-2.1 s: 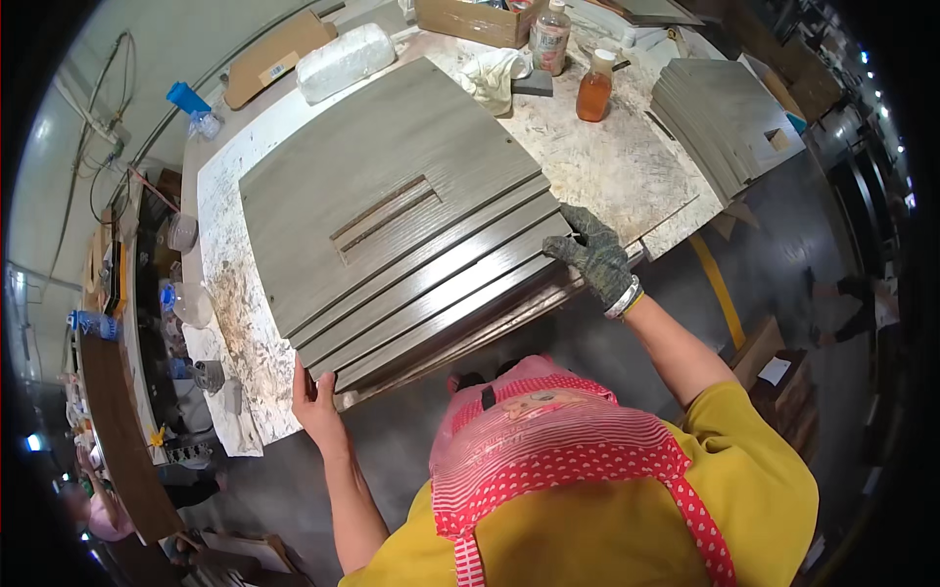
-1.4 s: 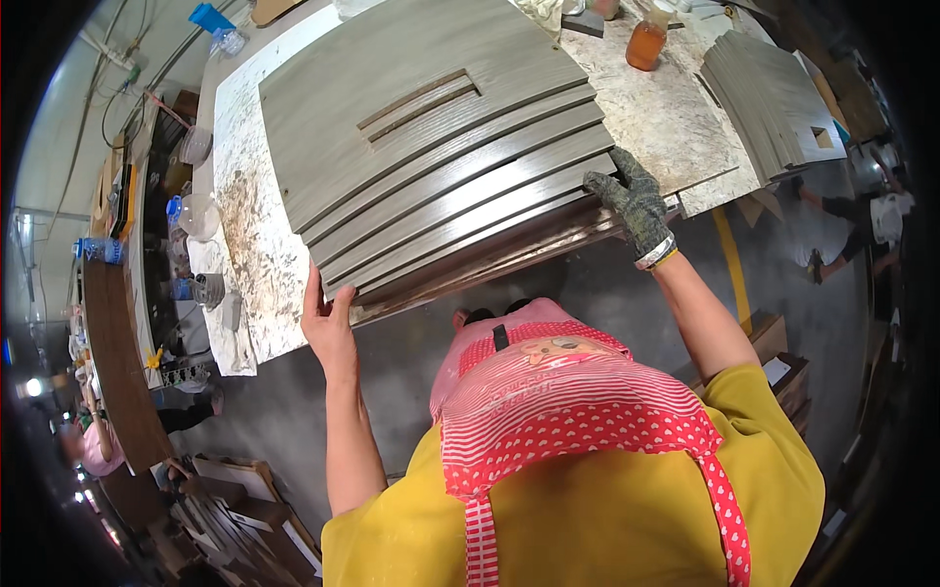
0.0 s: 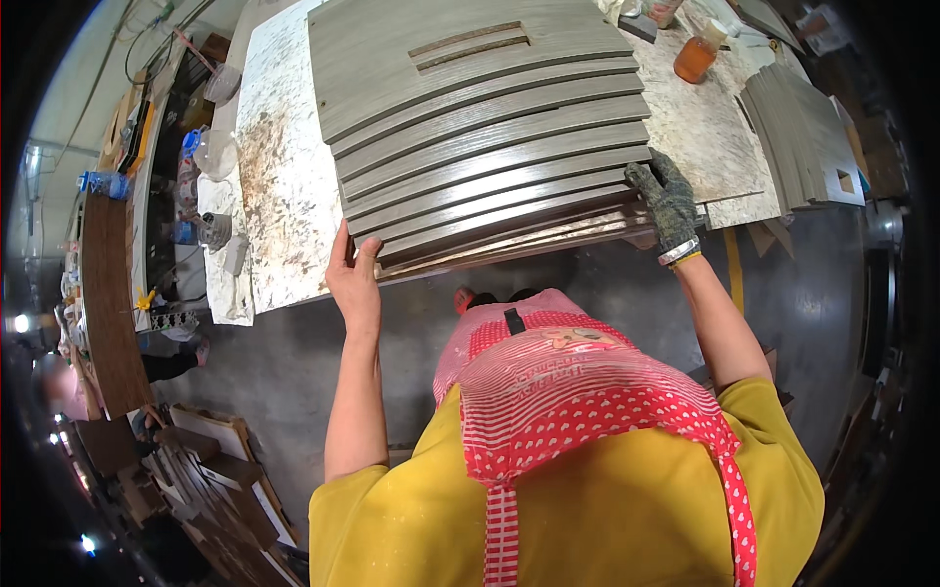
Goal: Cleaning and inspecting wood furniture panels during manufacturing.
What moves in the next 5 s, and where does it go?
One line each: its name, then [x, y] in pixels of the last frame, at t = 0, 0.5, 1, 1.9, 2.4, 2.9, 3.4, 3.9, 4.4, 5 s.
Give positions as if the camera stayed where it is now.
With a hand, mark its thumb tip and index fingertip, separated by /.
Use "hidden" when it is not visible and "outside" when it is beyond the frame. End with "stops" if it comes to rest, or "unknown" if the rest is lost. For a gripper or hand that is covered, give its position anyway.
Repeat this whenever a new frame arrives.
left hand: [376, 240]/[346, 224] [379, 254]/[363, 243] [379, 259]/[360, 244] [389, 265]/[370, 254] [396, 266]/[381, 258] [383, 255]/[359, 246] [392, 259]/[366, 244] [401, 271]/[364, 244] [397, 254]/[362, 236] [353, 129]/[334, 95]
right hand: [630, 171]/[637, 153] [623, 188]/[629, 175] [622, 196]/[632, 177] [612, 203]/[630, 185] [616, 208]/[634, 188] [613, 195]/[625, 173] [608, 200]/[626, 175] [605, 210]/[629, 165] [601, 200]/[625, 168] [615, 204]/[630, 178]

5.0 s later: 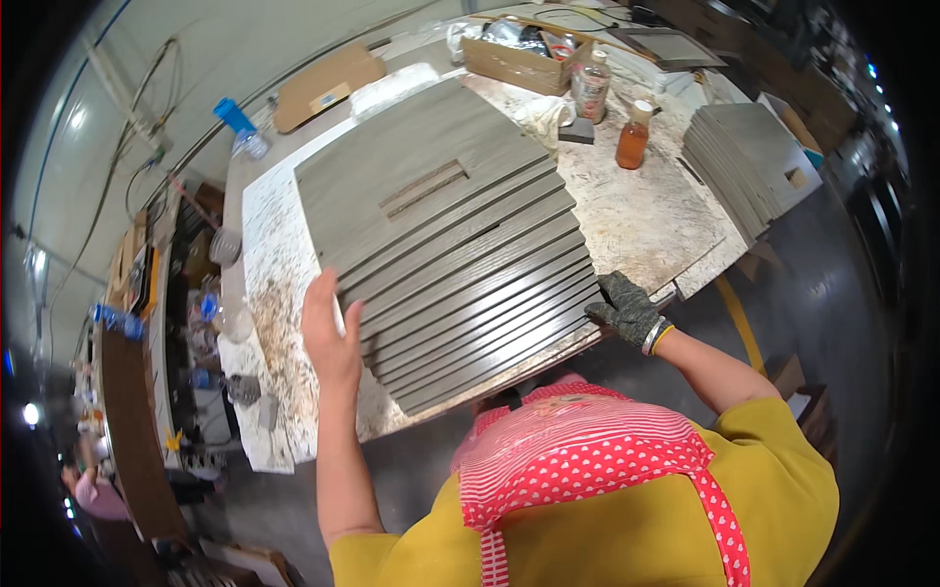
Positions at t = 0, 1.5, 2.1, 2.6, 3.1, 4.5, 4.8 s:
stack of grey wood panels with long slot: [448, 239] [441, 259] [429, 245] [409, 245] [461, 258] stops
left hand: [356, 306]/[334, 278] [384, 284]/[395, 271] [362, 270]/[359, 241] [300, 255]/[302, 262] [477, 207]/[477, 205] [599, 497]/[609, 493] [584, 530]/[593, 530]
right hand: [590, 311]/[599, 281] [507, 221]/[491, 194] [495, 157]/[506, 125] [481, 162]/[490, 148] [565, 214]/[567, 200] unknown

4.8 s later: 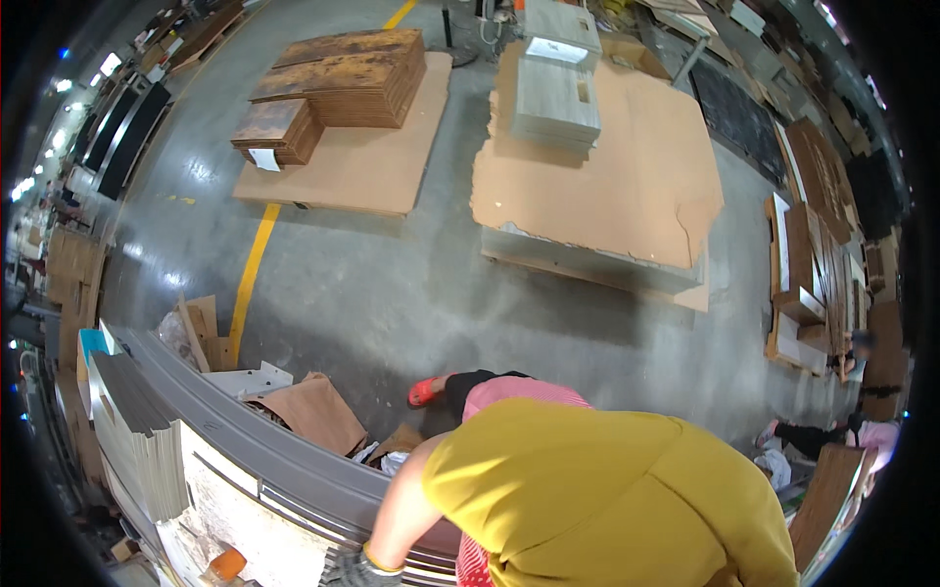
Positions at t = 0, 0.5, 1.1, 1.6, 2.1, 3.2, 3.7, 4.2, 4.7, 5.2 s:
left hand: [478, 457]/[473, 428] [525, 355]/[516, 329] [523, 276]/[516, 277] [436, 361]/[429, 367] [433, 345]/[432, 350] [511, 345]/[509, 350] [539, 345]/[537, 349] [550, 420]/[546, 419] [560, 516]/[554, 515] outside

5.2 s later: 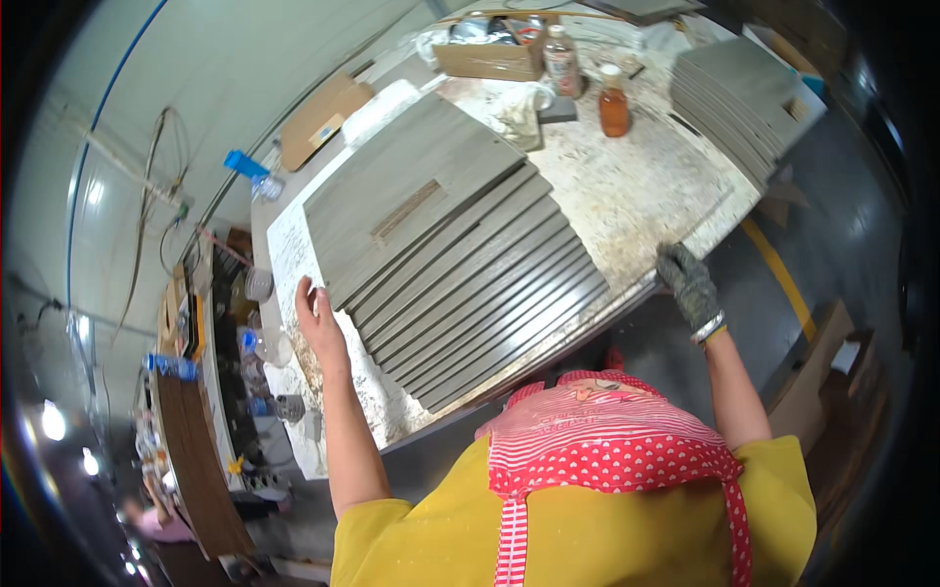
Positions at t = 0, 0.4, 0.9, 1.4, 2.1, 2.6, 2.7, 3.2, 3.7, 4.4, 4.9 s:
stack of grey wood panels with long slot: [441, 249] [440, 248] [441, 242] [438, 244] [438, 254] [421, 245] stops
grey sponge block: [313, 426] [313, 426] [313, 426] [313, 426] [313, 426] [313, 426] [313, 426] [305, 411] [297, 394] [309, 393] [271, 393]
left hand: [323, 292]/[311, 281] [336, 288]/[327, 286] [334, 288]/[328, 284] [326, 297]/[326, 292] [365, 331]/[349, 322] [411, 414]/[413, 405] [400, 409]/[399, 397] [289, 439]/[288, 433] [266, 411]/[261, 404] [266, 408]/[269, 409] [261, 412]/[266, 413]
right hand: [657, 266]/[659, 255] [511, 177]/[515, 138] [508, 161]/[527, 147] [513, 179]/[529, 163] [484, 190]/[474, 151] [499, 180]/[491, 151] [494, 184]/[485, 158] [318, 429]/[313, 425] [293, 385]/[290, 393] [304, 374]/[300, 389] [278, 396]/[268, 383]

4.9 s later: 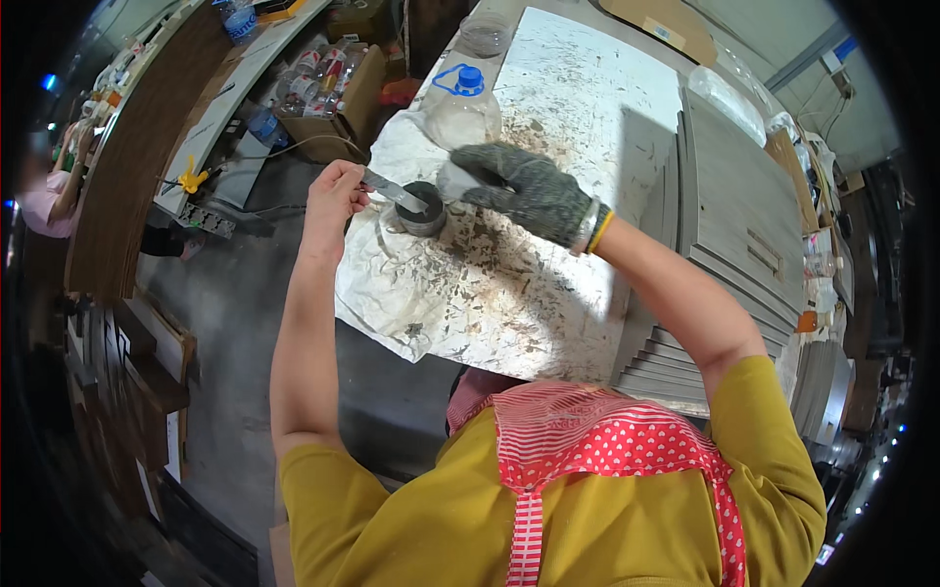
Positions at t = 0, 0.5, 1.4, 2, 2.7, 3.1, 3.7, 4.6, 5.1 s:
grey sponge block: [457, 182] [419, 193] [452, 222] [458, 228] [441, 181] [433, 199] [473, 202] [467, 186] [494, 202]
thin metal scraper blade: [392, 191] [388, 180] [397, 210] [392, 209] [400, 206] [398, 206] [397, 204] [399, 197] hidden
left hand: [358, 167]/[362, 174] [366, 165]/[369, 172] [368, 230]/[367, 238] [365, 230]/[364, 235] [384, 212]/[381, 213] [383, 210]/[381, 198] [384, 207]/[379, 204] [391, 203]/[384, 207] [392, 201]/[383, 198]
right hand: [469, 199]/[456, 162] [444, 190]/[419, 178] [468, 208]/[441, 212] [478, 206]/[439, 216] [452, 192]/[451, 172] [451, 210]/[441, 182] [490, 184]/[472, 197] [483, 167]/[460, 179] [521, 191]/[492, 200]

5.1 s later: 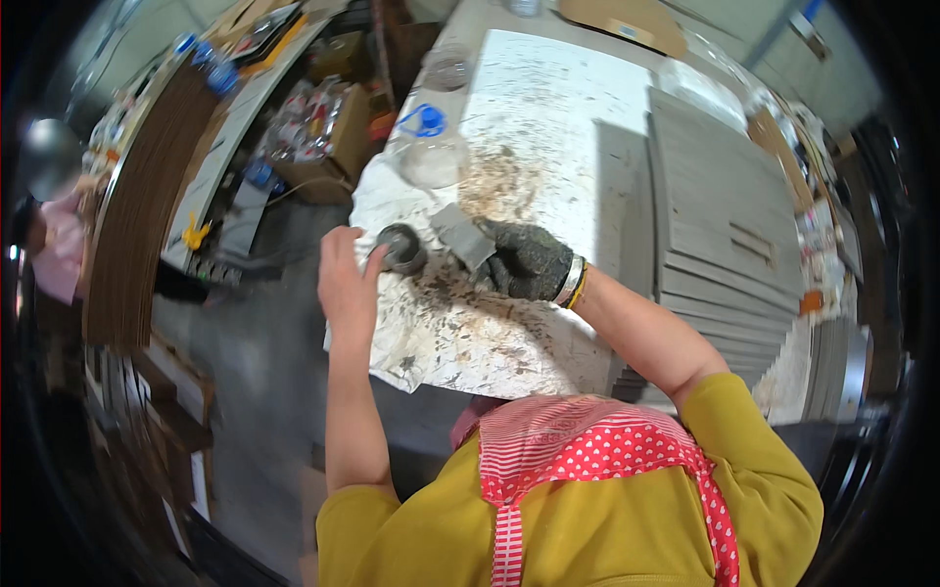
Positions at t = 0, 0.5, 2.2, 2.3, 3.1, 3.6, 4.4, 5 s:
grey sponge block: [461, 236] [679, 360] [626, 425] [644, 425] [720, 401] [671, 409] [669, 390] [758, 395]
left hand: [372, 245]/[364, 243] [620, 187]/[620, 184] [694, 210]/[701, 202] [694, 209]/[701, 201] [686, 205]/[694, 196] [690, 203]/[693, 192] [691, 199]/[699, 182] unknown
right hand: [487, 221]/[461, 234] [682, 380]/[682, 349] [616, 441]/[636, 415] [637, 439]/[653, 417] [713, 403]/[730, 397] [660, 424]/[678, 404] [657, 402]/[674, 388] [753, 396]/[763, 393]

